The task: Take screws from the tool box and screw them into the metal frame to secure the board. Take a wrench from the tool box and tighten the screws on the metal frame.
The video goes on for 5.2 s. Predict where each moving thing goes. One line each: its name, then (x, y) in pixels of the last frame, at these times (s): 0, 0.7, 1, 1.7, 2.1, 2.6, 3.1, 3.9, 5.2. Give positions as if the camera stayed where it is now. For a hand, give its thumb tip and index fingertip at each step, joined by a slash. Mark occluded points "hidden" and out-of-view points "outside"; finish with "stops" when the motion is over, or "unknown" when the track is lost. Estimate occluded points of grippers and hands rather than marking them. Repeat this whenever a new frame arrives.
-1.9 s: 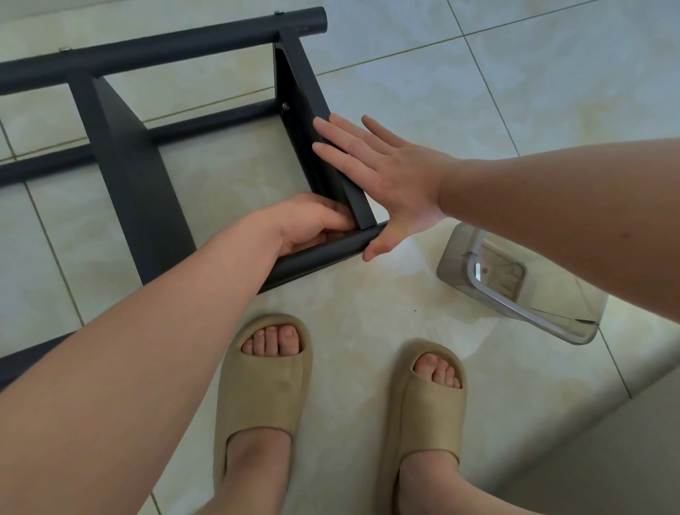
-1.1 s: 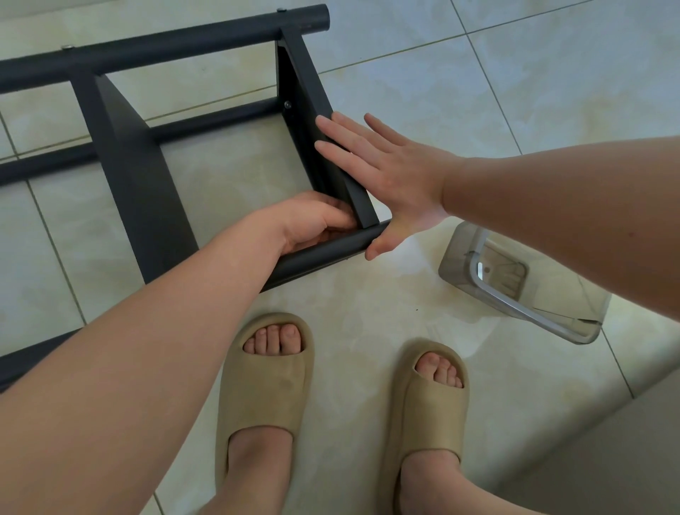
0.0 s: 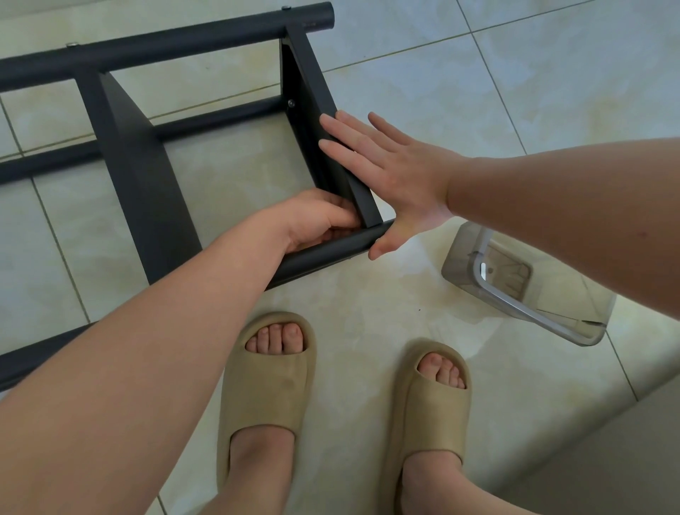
left hand: (357, 229)/(365, 230) (361, 227)/(369, 230) (358, 229)/(366, 228) (358, 229)/(369, 230) (356, 230)/(366, 228) (357, 229)/(371, 228) (356, 230)/(368, 229) (357, 231)/(370, 229) (489, 289)/(484, 267)
right hand: (363, 252)/(323, 137) (363, 252)/(324, 137) (363, 251)/(324, 138) (363, 252)/(324, 137) (364, 252)/(323, 137) (364, 252)/(324, 137) (363, 251)/(324, 138) (362, 252)/(323, 138) (515, 276)/(508, 273)

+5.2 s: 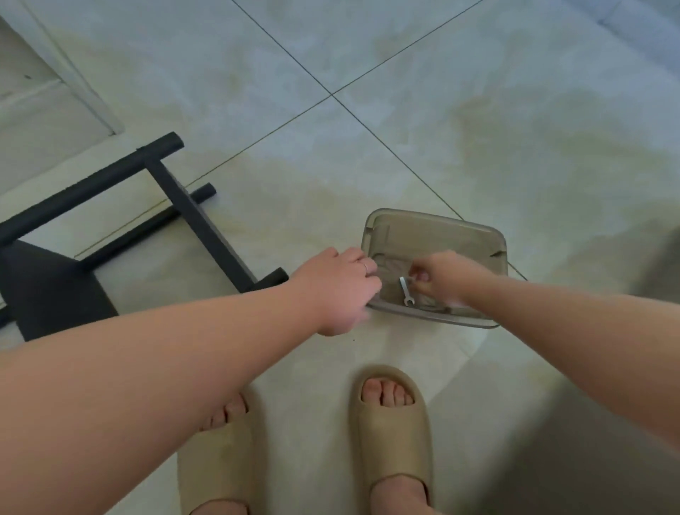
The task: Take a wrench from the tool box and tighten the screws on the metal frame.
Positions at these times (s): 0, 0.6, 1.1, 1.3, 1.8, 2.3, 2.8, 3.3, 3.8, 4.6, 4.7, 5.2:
black metal shelf rack: (53, 292) (53, 292) (53, 292) (53, 292) (53, 292) (53, 292) (53, 292) (73, 323) (71, 335) (50, 301) (51, 292) (51, 292)
small silver wrench: (406, 291) (423, 263) (443, 229) (434, 158) hidden hidden (118, 362) (172, 329) (179, 348) (151, 333) (151, 333) (230, 311)
left hand: (370, 306)/(368, 286) (385, 301)/(366, 301) (363, 265)/(365, 254) (295, 265)/(289, 253) unknown
right hand: (415, 282)/(413, 280) (415, 287)/(415, 274) (454, 223)/(457, 218) (438, 154)/(441, 140) unknown

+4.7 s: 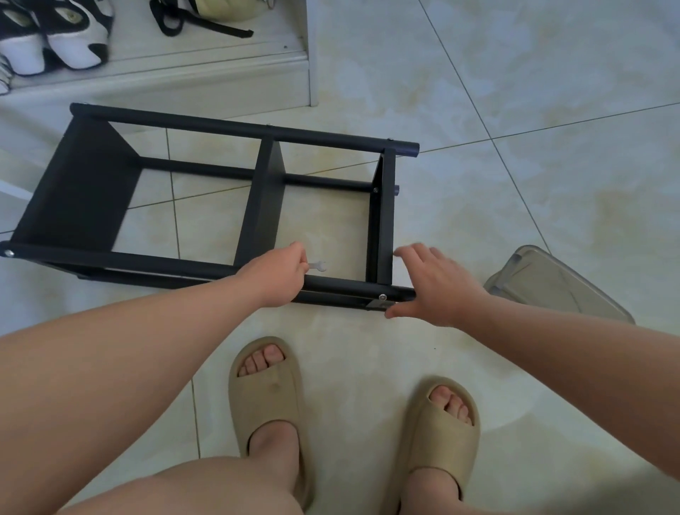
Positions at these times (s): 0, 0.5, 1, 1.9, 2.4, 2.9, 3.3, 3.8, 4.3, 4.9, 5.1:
small silver wrench: (313, 265) (364, 276) (368, 270) (375, 260) (375, 260) (375, 259) (374, 261) (371, 266) (371, 273) (376, 267) (376, 264)
left hand: (304, 260)/(300, 271) (362, 277)/(361, 274) (374, 267)/(377, 268) (374, 255)/(374, 255) (371, 257)/(374, 257) (372, 253)/(373, 257) (369, 255)/(369, 260) (364, 264)/(363, 270) (366, 275)/(362, 280) (376, 260)/(375, 261) (378, 257)/(375, 256)
right hand: (383, 311)/(396, 254) (372, 299)/(374, 217) stops

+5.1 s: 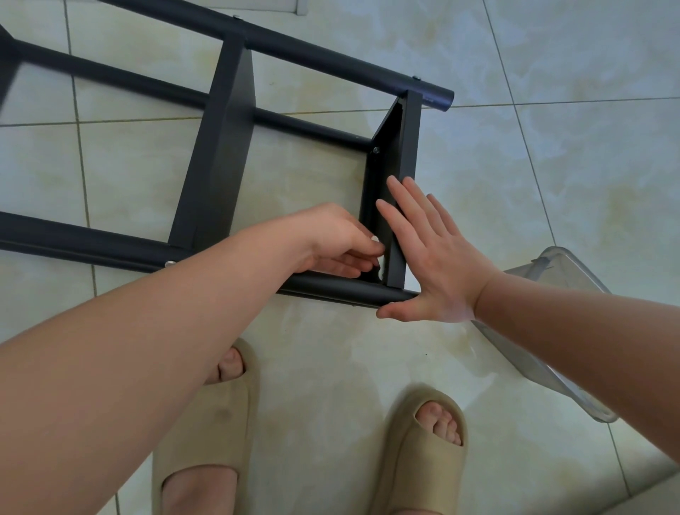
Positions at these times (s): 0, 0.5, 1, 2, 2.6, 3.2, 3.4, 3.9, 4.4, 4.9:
small silver wrench: (379, 257) (380, 240) (380, 244) (375, 258) (372, 267) (378, 260) (379, 254) (379, 240) (377, 248) (379, 247)
left hand: (383, 248)/(377, 245) (382, 232)/(378, 232) (381, 236)/(378, 238) (362, 251)/(365, 261) (364, 267)/(364, 277) (373, 249)/(375, 254) (386, 246)/(385, 247) (384, 241)/(383, 241) (378, 242)/(380, 243) (377, 240)/(381, 243)

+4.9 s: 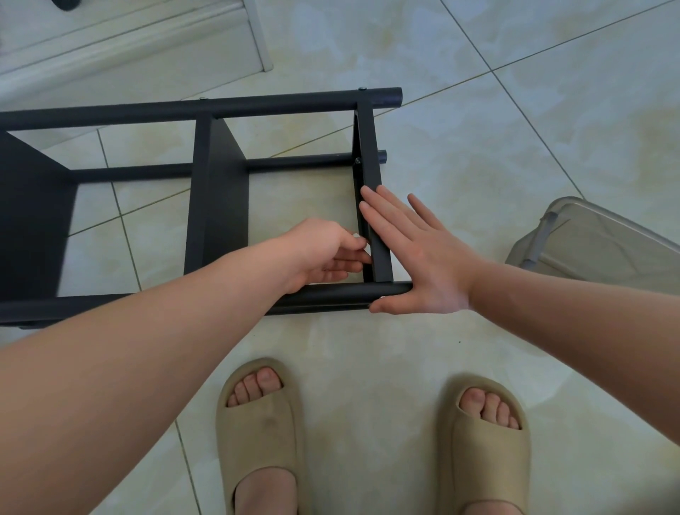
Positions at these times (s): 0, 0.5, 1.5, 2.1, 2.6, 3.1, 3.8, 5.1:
small silver wrench: (365, 248) (365, 254) (364, 270) (364, 249) (363, 242) (366, 247) (364, 252) (359, 274)
left hand: (363, 242)/(365, 244) (356, 248)/(361, 252) (352, 280)/(352, 288) (368, 247)/(368, 251) (359, 234)/(365, 239) (364, 235)/(367, 240) (356, 244)/(361, 250) (349, 276)/(354, 277)

